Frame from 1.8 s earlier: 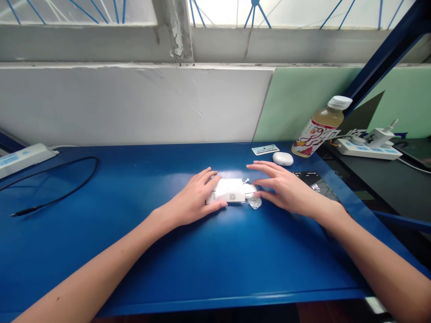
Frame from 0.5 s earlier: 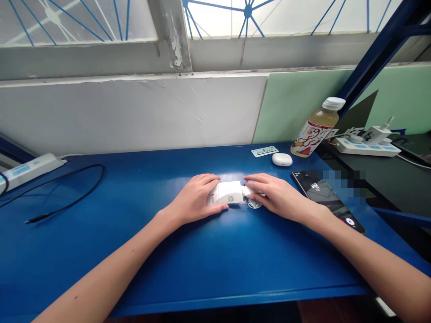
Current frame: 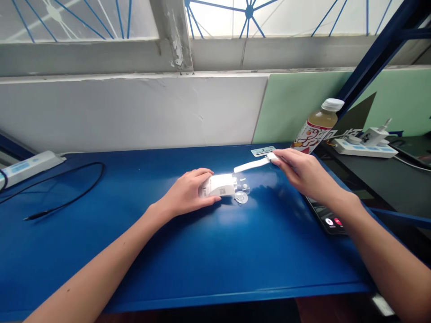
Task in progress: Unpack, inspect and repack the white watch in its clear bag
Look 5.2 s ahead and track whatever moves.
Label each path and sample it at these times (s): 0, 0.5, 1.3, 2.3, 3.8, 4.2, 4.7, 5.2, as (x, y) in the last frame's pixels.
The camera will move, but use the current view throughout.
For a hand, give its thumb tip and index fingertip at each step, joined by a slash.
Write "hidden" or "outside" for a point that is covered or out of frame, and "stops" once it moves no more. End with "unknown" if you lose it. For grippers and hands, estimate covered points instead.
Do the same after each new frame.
white wristwatch: (264, 160) (255, 167) (231, 147) (230, 162) (234, 167) (235, 166) (231, 162) (230, 176)
clear plastic bag with white card: (222, 186) (225, 194) (215, 187) stops
left hand: (219, 199)/(216, 180) (224, 201)/(215, 159) (230, 189)/(233, 190) (236, 184)/(249, 197) (246, 188)/(253, 199) (242, 186)/(253, 196) (232, 177)/(238, 170) (241, 185)/(249, 200)
right hand: (275, 162)/(268, 160) (266, 169)/(256, 164) (211, 152)/(223, 158) (233, 147)/(207, 154) (224, 157)/(217, 144) (241, 139)/(217, 144) (224, 146)/(229, 154) (228, 139)/(204, 162)

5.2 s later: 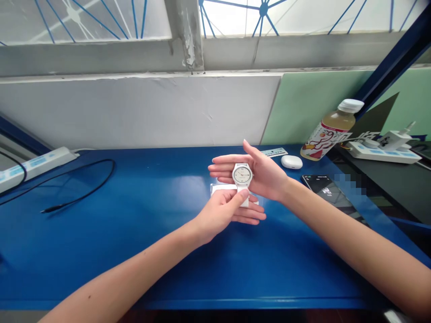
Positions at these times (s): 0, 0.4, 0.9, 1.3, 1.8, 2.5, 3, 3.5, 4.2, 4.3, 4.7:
white wristwatch: (242, 177) (242, 173) (240, 173) (240, 173) (236, 178) (259, 183) (264, 182) (259, 188) (254, 190) (255, 190) (251, 192)
clear plastic bag with white card: (226, 189) (226, 189) (226, 189) (226, 189) (226, 189) (236, 195) stops
left hand: (254, 187)/(260, 203) (251, 182)/(256, 198) (246, 181)/(254, 196) (245, 179)/(253, 195) (231, 184)/(232, 174) (241, 206)/(238, 188) (241, 200)/(238, 187) (240, 199)/(238, 186) (241, 203)/(238, 187) stops
right hand: (241, 139)/(216, 161) (256, 128)/(217, 154) (253, 130)/(215, 156) (250, 132)/(214, 156) (248, 188)/(233, 172) (270, 188)/(259, 181) (273, 180)/(266, 178) (265, 193)/(253, 185) (264, 194)/(256, 188) (267, 191)/(260, 185) (263, 197)/(250, 180)

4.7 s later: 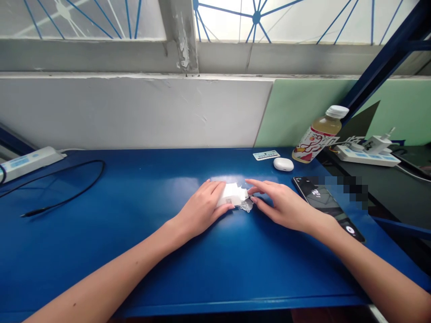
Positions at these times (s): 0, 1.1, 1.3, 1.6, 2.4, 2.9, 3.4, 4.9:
left hand: (234, 204)/(230, 190) (234, 208)/(232, 187) (234, 208)/(232, 188) (234, 208)/(232, 188) (233, 208)/(233, 188) (233, 208)/(233, 189) (233, 208)/(232, 189) (235, 207)/(244, 191)
right hand: (255, 199)/(243, 182) (257, 191)/(249, 182) (250, 202)/(239, 189) (247, 207)/(237, 196) (248, 207)/(235, 194) (247, 207)/(234, 195) (248, 207)/(235, 197) (253, 193)/(246, 188)

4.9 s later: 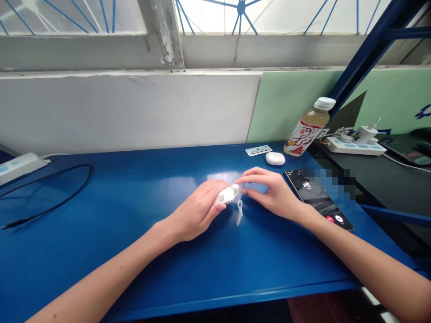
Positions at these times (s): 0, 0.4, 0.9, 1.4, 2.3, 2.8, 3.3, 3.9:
clear plastic bag with white card: (228, 195) (233, 199) stops
left hand: (225, 205)/(234, 188) (227, 196)/(228, 190) (215, 189)/(215, 185) (211, 188)/(210, 188) (210, 187)/(210, 187) (213, 191)/(213, 194) (214, 192)/(211, 188) (226, 223)/(219, 181)
right hand: (243, 190)/(236, 185) (243, 181)/(240, 179) (244, 185)/(236, 178) (235, 221)/(232, 182) stops

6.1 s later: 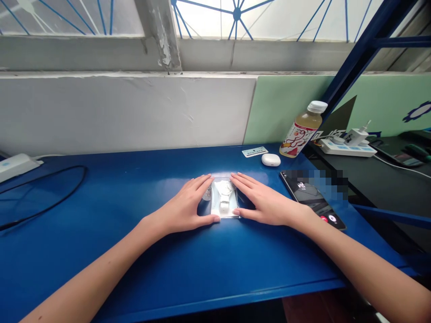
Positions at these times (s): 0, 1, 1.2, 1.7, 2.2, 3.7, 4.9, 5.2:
left hand: (220, 220)/(218, 179) (215, 210)/(212, 181) (212, 213)/(213, 182) (214, 213)/(209, 182) (215, 213)/(209, 182) (214, 205)/(212, 168) (223, 212)/(223, 186) (217, 208)/(219, 186)
right hand: (235, 216)/(228, 179) (239, 195)/(235, 177) (237, 208)/(232, 179) (238, 210)/(234, 181) (238, 211)/(234, 182) (239, 187)/(234, 182) (244, 197)/(226, 190) (244, 194)/(231, 191)

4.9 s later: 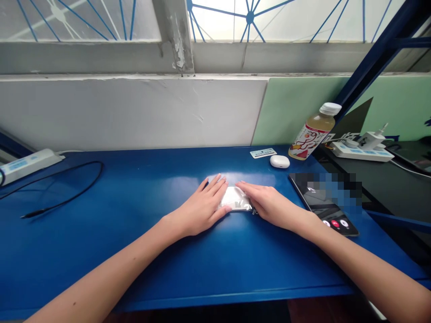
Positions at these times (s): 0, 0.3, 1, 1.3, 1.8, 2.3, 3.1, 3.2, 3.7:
white wristwatch: hidden hidden hidden (249, 197) (246, 193) (247, 183) (251, 168) (249, 173) (237, 153)
clear plastic bag with white card: (233, 198) (230, 198) (227, 195) (227, 197) (223, 193) (222, 188) (224, 195) stops
left hand: (231, 210)/(230, 185) (225, 206)/(227, 185) (229, 207)/(226, 187) (230, 210)/(228, 187) (227, 205)/(224, 184) (227, 201)/(226, 185) (226, 198)/(215, 158) (227, 194)/(217, 158) (230, 187)/(241, 193)
right hand: (251, 197)/(234, 189) (251, 194)/(239, 190) (243, 202)/(237, 190) (243, 202)/(241, 196) (250, 200)/(243, 190) (252, 188)/(243, 180) (264, 172)/(256, 163) (260, 177)/(252, 168) (219, 150)/(231, 161)

